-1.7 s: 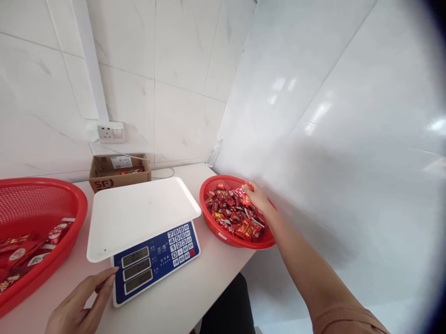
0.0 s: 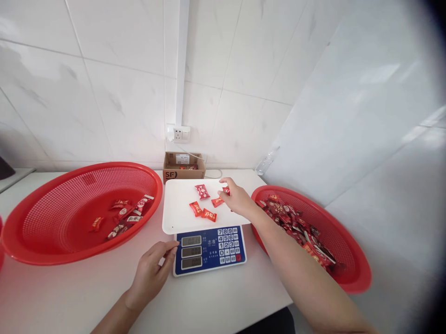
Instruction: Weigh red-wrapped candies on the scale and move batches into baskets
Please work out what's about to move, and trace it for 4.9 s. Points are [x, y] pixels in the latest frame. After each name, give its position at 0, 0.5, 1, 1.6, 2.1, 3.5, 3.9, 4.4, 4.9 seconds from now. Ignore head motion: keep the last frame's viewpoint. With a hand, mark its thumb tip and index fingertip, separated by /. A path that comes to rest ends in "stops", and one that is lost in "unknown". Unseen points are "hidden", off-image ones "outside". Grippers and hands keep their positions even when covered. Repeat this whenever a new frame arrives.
shiny red candy: [226, 190] [244, 193] hidden hidden hidden hidden hidden hidden hidden
dark red snack packet: hidden hidden hidden [268, 194] [231, 196] [205, 203] stops
small dark red and black candy: hidden hidden hidden hidden hidden hidden [288, 214] [222, 206] [227, 210]
small red candy: hidden hidden hidden hidden hidden hidden hidden [245, 203] [298, 225]
right hand: [220, 192]/[219, 184] [239, 195]/[236, 191] [277, 224]/[275, 203] [266, 198]/[262, 194] [232, 202]/[231, 188] [301, 243]/[298, 239] [287, 218]/[280, 211] [237, 206]/[235, 196] [285, 223]/[283, 214]

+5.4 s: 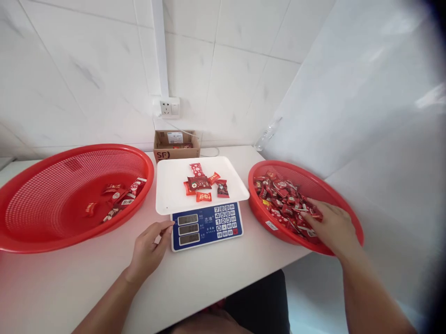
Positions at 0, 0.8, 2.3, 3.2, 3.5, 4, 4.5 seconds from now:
red and yellow snack packet: hidden hidden hidden [278, 178] [228, 168] [208, 184] [208, 184]
left hand: [169, 229]/[173, 224] [172, 230]/[175, 225] [174, 232]/[176, 227] [173, 234]/[177, 229] [170, 231]/[173, 226] [162, 231]/[166, 225] [160, 224]/[162, 218]

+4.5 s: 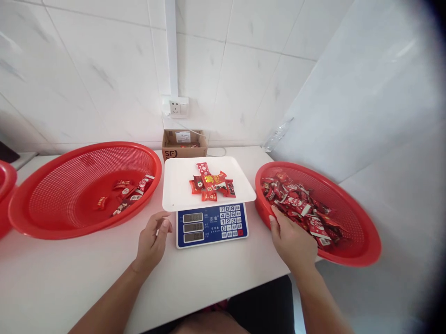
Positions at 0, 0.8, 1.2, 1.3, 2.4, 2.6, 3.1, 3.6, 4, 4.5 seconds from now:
red basket full of candies: [315, 214] [330, 219] [336, 220] [338, 221] [334, 222] [335, 221] [336, 221] [333, 220] [335, 220] [340, 222]
dark red snack packet: [200, 182] [200, 182] [200, 182] [200, 182] [166, 178] [166, 181] [193, 180] [204, 152] [225, 153] [226, 172]
left hand: [166, 221]/[168, 214] [173, 198]/[170, 198] [157, 197]/[153, 196] [169, 196]/[166, 193] [173, 190]/[173, 178] [176, 183]/[178, 181] [207, 183]/[200, 179] [212, 158]/[208, 157] [235, 160]/[230, 163] [241, 178]/[231, 182]

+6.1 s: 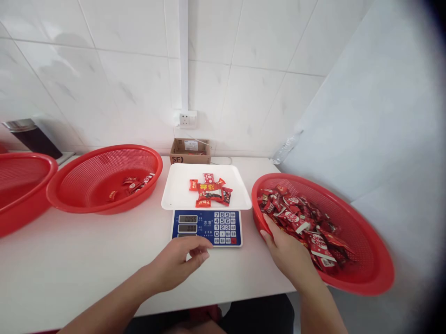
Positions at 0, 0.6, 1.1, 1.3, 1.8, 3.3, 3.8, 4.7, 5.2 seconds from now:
left hand: [206, 254]/[212, 251] [205, 229]/[208, 203] [222, 213]/[219, 193] [219, 211]/[218, 193] [211, 201]/[215, 191] [228, 190]/[226, 176] [286, 225]/[281, 206] [226, 201]/[224, 184] [230, 200]/[225, 185]
right hand: [267, 229]/[264, 215] [267, 229]/[265, 215] [267, 229]/[265, 215] [267, 229]/[265, 216] [267, 229]/[265, 214] [267, 228]/[264, 214] [267, 227]/[263, 224] [267, 228]/[265, 217] [267, 228]/[265, 216]

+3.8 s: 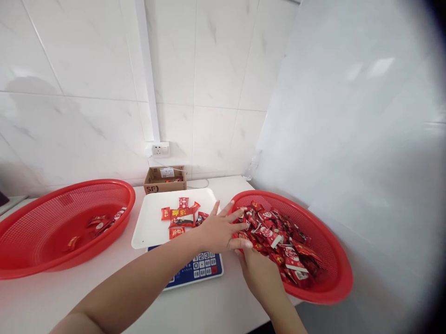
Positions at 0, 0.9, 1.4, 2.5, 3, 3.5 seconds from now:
red basket full of candies: [289, 246] [290, 249] [289, 246] [288, 241] [287, 244] [277, 236]
left hand: [252, 245]/[250, 226] [201, 229]/[199, 210] [205, 227]/[201, 211] [203, 222]/[197, 211] [197, 215]/[194, 202] unknown
right hand: [242, 249]/[240, 246] [242, 250]/[241, 238] stops

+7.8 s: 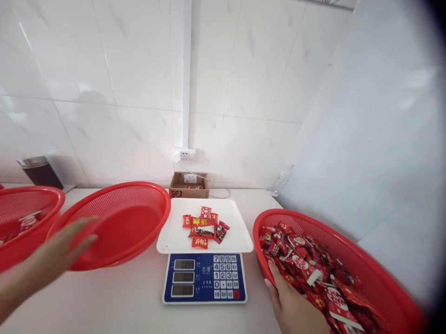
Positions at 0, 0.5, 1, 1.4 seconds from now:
red basket full of candies: [330, 276] [328, 280] [344, 292] [342, 291]

